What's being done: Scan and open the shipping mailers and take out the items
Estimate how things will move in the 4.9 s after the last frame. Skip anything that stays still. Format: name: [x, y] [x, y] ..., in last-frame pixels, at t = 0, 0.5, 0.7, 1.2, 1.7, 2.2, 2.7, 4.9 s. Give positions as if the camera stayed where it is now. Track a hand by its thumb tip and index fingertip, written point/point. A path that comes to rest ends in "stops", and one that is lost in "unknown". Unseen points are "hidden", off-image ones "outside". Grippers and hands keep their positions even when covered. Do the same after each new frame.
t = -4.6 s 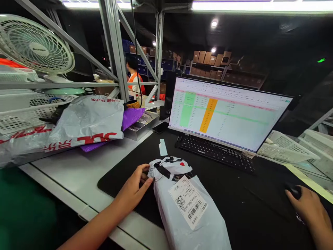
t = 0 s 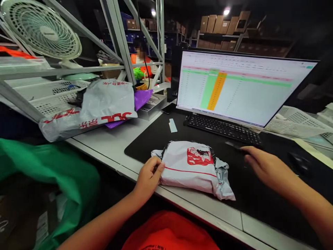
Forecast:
white mailer with red print: [191, 167] [186, 168] [187, 169] [185, 168] [182, 176] [184, 179] [181, 182] [194, 187]
flat white box: hidden hidden hidden hidden [190, 159] [191, 160] [191, 161] [198, 143]
gray handheld barcode scanner: hidden hidden outside hidden hidden hidden hidden [322, 183]
thin black knife: [235, 147] [257, 158] [265, 162] [284, 178] stops
left hand: [163, 163]/[161, 170] [161, 156]/[160, 156] [184, 162]/[177, 153] [182, 149]/[172, 156] [161, 131]/[155, 136] [186, 146]/[184, 147] [191, 152]/[188, 147] [193, 140]/[186, 134]
right hand: [246, 158]/[239, 151] [299, 167]/[279, 156] [265, 171]/[260, 165] [178, 177]/[179, 163] [214, 197]/[225, 205] [218, 177]/[214, 177] [212, 177]/[214, 173] [307, 189]/[314, 198]

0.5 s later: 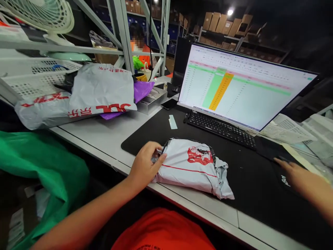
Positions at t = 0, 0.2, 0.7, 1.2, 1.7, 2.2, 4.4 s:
white mailer with red print: [191, 167] [191, 168] [190, 167] [186, 174] [186, 177] [183, 180] [197, 186]
flat white box: hidden hidden hidden [192, 158] [194, 158] [194, 160] [202, 142]
gray handheld barcode scanner: hidden [330, 210] hidden hidden hidden hidden [311, 185]
thin black knife: [254, 160] [260, 164] [275, 179] stops
left hand: [166, 153]/[164, 153] [188, 160]/[180, 150] [188, 148]/[177, 154] [163, 127]/[156, 131] [191, 144]/[188, 145] [198, 151]/[192, 145] [199, 139]/[190, 132]
right hand: [291, 170]/[273, 159] [261, 172]/[256, 167] [182, 175]/[183, 161] [216, 197]/[227, 204] [218, 176]/[215, 177] [212, 176]/[214, 172] [300, 190]/[304, 199]

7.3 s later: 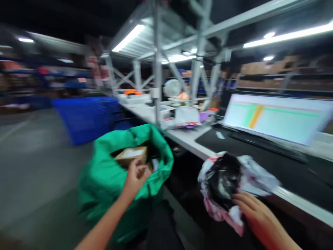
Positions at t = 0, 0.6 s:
white mailer with red print: [229, 186] [274, 239]
left hand: [152, 170]/[144, 158] [281, 246]/[279, 228]
right hand: [250, 219]/[236, 214] outside/[293, 222]

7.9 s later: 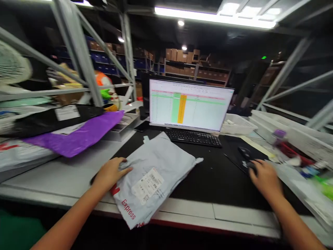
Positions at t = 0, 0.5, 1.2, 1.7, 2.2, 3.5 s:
gray JDL Express mailer: [153, 175] [150, 173] [152, 174] [151, 174] [155, 171] [163, 173]
gray handheld barcode scanner: [253, 166] [263, 174] [263, 174] [261, 169] [232, 155] hidden
left hand: [132, 166]/[128, 161] [119, 180]/[121, 182] [125, 178]/[125, 179] [128, 177]/[125, 175] [132, 180]/[133, 183] [148, 181]/[150, 182]
right hand: [252, 169]/[250, 163] [205, 148]/[206, 142] [206, 148]/[206, 143] [256, 171]/[263, 173] [228, 168]/[236, 174] unknown

